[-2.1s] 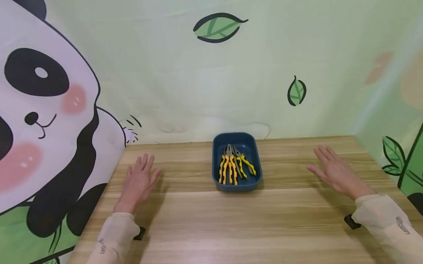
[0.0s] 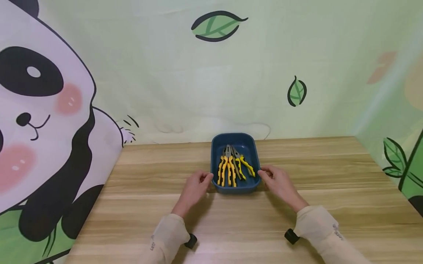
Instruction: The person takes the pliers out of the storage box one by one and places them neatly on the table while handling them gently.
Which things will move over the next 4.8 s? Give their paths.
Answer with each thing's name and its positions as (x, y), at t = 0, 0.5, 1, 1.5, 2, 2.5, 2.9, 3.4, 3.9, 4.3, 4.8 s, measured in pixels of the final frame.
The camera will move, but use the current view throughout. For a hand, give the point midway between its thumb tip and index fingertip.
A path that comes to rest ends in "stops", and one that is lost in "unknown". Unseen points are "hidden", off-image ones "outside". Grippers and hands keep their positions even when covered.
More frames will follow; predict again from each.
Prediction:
blue plastic storage box: (235, 163) (236, 163) (236, 163) (237, 167) (237, 172) (238, 178) (239, 182) (241, 190) (241, 196) (242, 200) (242, 201)
yellow and black needle-nose pliers: (239, 158) (240, 159) (240, 158) (240, 163) (241, 167) (242, 173) (243, 177) (245, 185) (246, 190) (247, 193) (247, 194)
left hand: (209, 173) (211, 173) (211, 172) (211, 175) (212, 176) (213, 183) (213, 186) (214, 193) (214, 200) (214, 203) (213, 205)
right hand: (253, 167) (250, 169) (251, 171) (252, 176) (253, 179) (254, 186) (256, 190) (258, 198) (259, 205) (260, 209) (260, 210)

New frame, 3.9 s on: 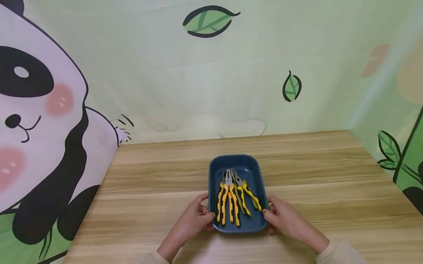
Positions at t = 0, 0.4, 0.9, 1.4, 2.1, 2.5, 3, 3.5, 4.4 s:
right hand: (256, 201) (256, 205) (256, 206) (256, 208) (255, 204) (256, 196) (249, 189) (241, 187) (236, 192)

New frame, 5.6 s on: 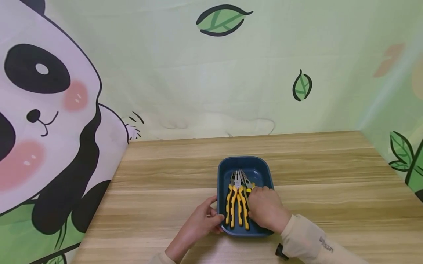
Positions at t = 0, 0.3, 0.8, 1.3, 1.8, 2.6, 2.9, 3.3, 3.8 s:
yellow and black needle-nose pliers: (250, 188) (250, 188) (250, 188) (249, 186) (248, 186) (250, 181) (249, 178) (246, 175) (249, 172)
right hand: (247, 199) (247, 199) (248, 198) (245, 197) (245, 192) (245, 180) (246, 175) (242, 173) (245, 170)

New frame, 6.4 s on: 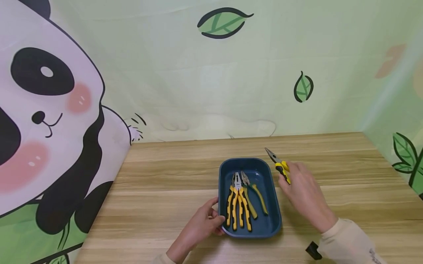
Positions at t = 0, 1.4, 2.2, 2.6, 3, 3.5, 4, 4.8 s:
yellow and black needle-nose pliers: (281, 166) (317, 159) (334, 156) (340, 156) (349, 157) (361, 155) (368, 155) (373, 154)
right hand: (275, 166) (308, 160) (322, 158) (328, 159) (335, 159) (348, 159) (355, 157) (361, 155)

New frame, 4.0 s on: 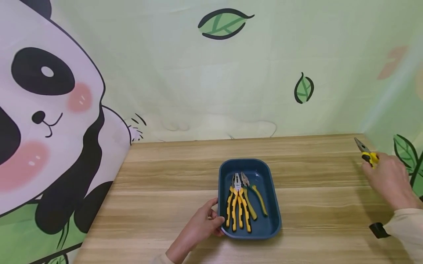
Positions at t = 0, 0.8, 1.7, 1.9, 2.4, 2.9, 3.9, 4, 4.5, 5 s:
yellow and black needle-nose pliers: (369, 156) (373, 156) (371, 162) (370, 165) (366, 169) (364, 175) (363, 177) stops
right hand: (355, 159) (362, 157) (358, 161) (356, 163) (354, 169) (353, 176) stops

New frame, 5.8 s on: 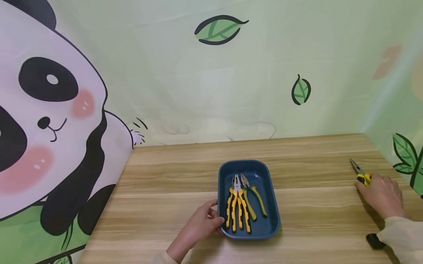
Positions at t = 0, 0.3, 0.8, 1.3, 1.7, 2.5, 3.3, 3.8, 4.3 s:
right hand: (351, 178) (352, 177) (353, 172) (356, 157) (361, 141) (349, 124) (316, 131) (295, 136) (275, 144)

